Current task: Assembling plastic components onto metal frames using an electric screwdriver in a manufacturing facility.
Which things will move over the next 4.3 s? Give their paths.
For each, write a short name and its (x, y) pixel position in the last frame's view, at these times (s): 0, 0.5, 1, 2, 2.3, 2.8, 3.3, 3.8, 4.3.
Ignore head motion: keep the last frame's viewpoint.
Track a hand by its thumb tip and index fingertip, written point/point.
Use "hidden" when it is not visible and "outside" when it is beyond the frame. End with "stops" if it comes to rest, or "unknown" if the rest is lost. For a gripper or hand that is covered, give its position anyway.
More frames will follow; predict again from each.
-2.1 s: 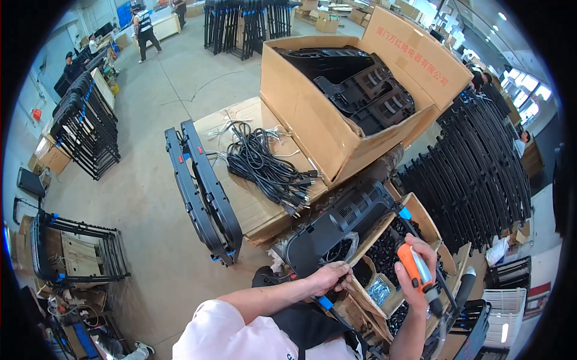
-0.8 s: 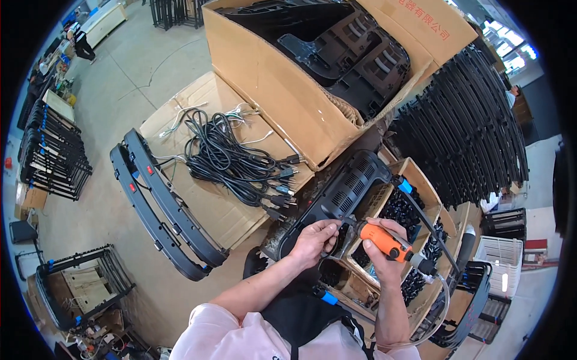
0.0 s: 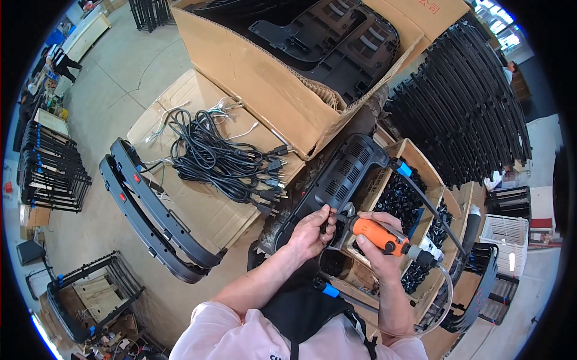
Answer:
orange powered screwdriver: (383, 238) (382, 213) (359, 193) (349, 193) (381, 227) (394, 291) (383, 311) (360, 320) (352, 323)
handful of small black screws: (324, 227) hidden hidden (306, 228) (318, 257) (328, 286) (316, 290) (305, 294) (304, 297)
left hand: (325, 206)/(333, 213) (315, 209)/(325, 207) (311, 211)/(318, 211) (302, 213)/(314, 220) (320, 238)/(328, 247) (333, 269)/(340, 274) (324, 289)/(323, 293) (306, 277)/(313, 283) (309, 281)/(317, 285)
right hand: (358, 240)/(374, 217) (358, 214)/(371, 191) (337, 198)/(346, 174) (332, 201)/(335, 181) (359, 233)/(372, 205) (377, 293)/(393, 272) (367, 314)/(381, 296) (342, 322)/(356, 306) (334, 322)/(351, 308)

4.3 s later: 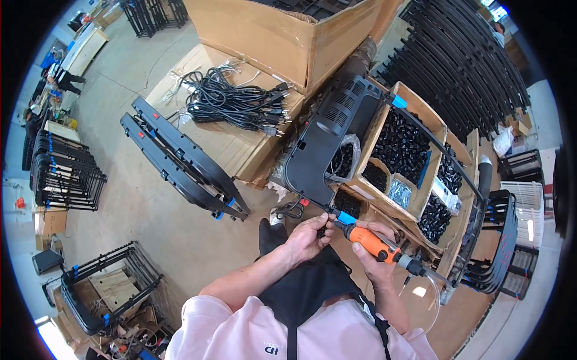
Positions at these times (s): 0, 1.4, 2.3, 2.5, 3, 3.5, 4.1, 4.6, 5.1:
orange powered screwdriver: (374, 246) (353, 226) (355, 220) (363, 218) (359, 215) (349, 216) (334, 209) (323, 206) (323, 202)
handful of small black screws: (321, 232) hidden (300, 230) (304, 224) (305, 219) (306, 218) (308, 223) hidden hidden
left hand: (324, 213)/(333, 217) (321, 185)/(323, 184) (306, 212)/(311, 218) (304, 205)/(312, 212) (307, 202)/(313, 206) (304, 198)/(313, 203) (307, 206)/(316, 211) (302, 206)/(311, 211) (302, 202)/(311, 207)
right hand: (355, 247)/(371, 226) (336, 225)/(348, 208) (335, 223)/(341, 204) (342, 222)/(353, 197) (338, 220)/(349, 196) (331, 222)/(340, 198) (319, 212)/(324, 191) (309, 210)/(312, 193) (311, 208)/(314, 187)

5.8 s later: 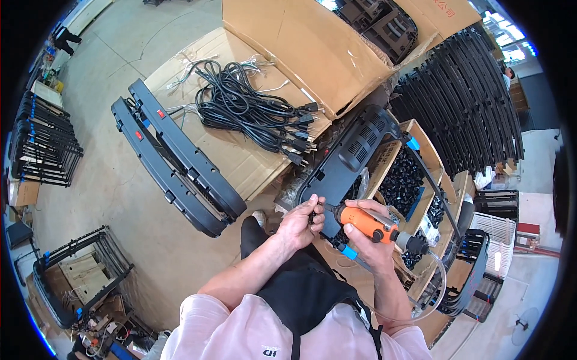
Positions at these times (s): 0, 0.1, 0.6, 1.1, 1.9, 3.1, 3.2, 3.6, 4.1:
orange powered screwdriver: (369, 225) (366, 221) (346, 198) (339, 198) (416, 190) (428, 138) (426, 136) (425, 132) (438, 134)
handful of small black screws: (312, 218) (313, 217) hidden hidden (355, 188) (383, 170) (385, 168) (387, 155) (390, 145)
left hand: (312, 194)/(322, 201) (311, 193)/(324, 199) (313, 210)/(325, 212) (314, 214)/(325, 215) (356, 166)/(364, 172) (384, 155)/(388, 161) (386, 152)/(389, 158) (386, 139)/(390, 145) (384, 128)/(390, 133)
right hand: (346, 228)/(359, 203) (345, 223)/(357, 198) (328, 201)/(334, 181) (323, 203)/(328, 185) (398, 193)/(409, 170) (418, 137)/(421, 127) (417, 136)/(419, 127) (417, 134)/(418, 126) (427, 134)/(430, 121)

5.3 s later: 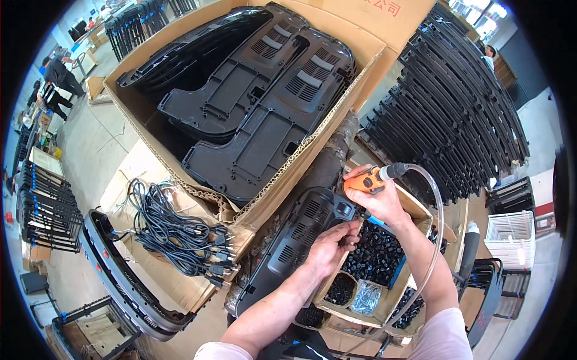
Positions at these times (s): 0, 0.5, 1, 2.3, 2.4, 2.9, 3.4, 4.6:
orange powered screwdriver: (366, 182) (364, 184) (364, 181) (330, 192) (326, 193) (327, 190) (327, 187) outside
handful of small black screws: (343, 241) (329, 244) (323, 235) (327, 258) (327, 266) (308, 293) (302, 299) hidden
left hand: (345, 224)/(355, 222) (328, 226)/(335, 225) (319, 215)/(327, 217) (319, 243)/(332, 244) (320, 250)/(333, 252) (304, 278)/(315, 280) (297, 285)/(309, 286) (325, 315)/(323, 317)
right hand: (350, 193)/(352, 177) (349, 196)/(352, 180) (348, 192)/(352, 173) (312, 206)/(314, 184) (309, 206)/(311, 189) (310, 205)/(311, 189) (310, 202)/(312, 188) outside

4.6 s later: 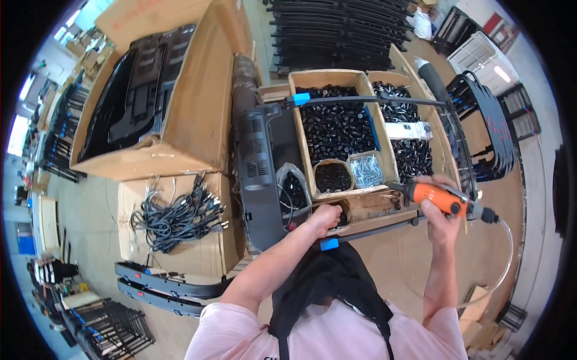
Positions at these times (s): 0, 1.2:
orange powered screwdriver: (440, 199) (365, 139)
left hand: (342, 208)/(344, 212) (329, 144)/(329, 143)
right hand: (423, 202)/(432, 175) (359, 146)/(356, 131)

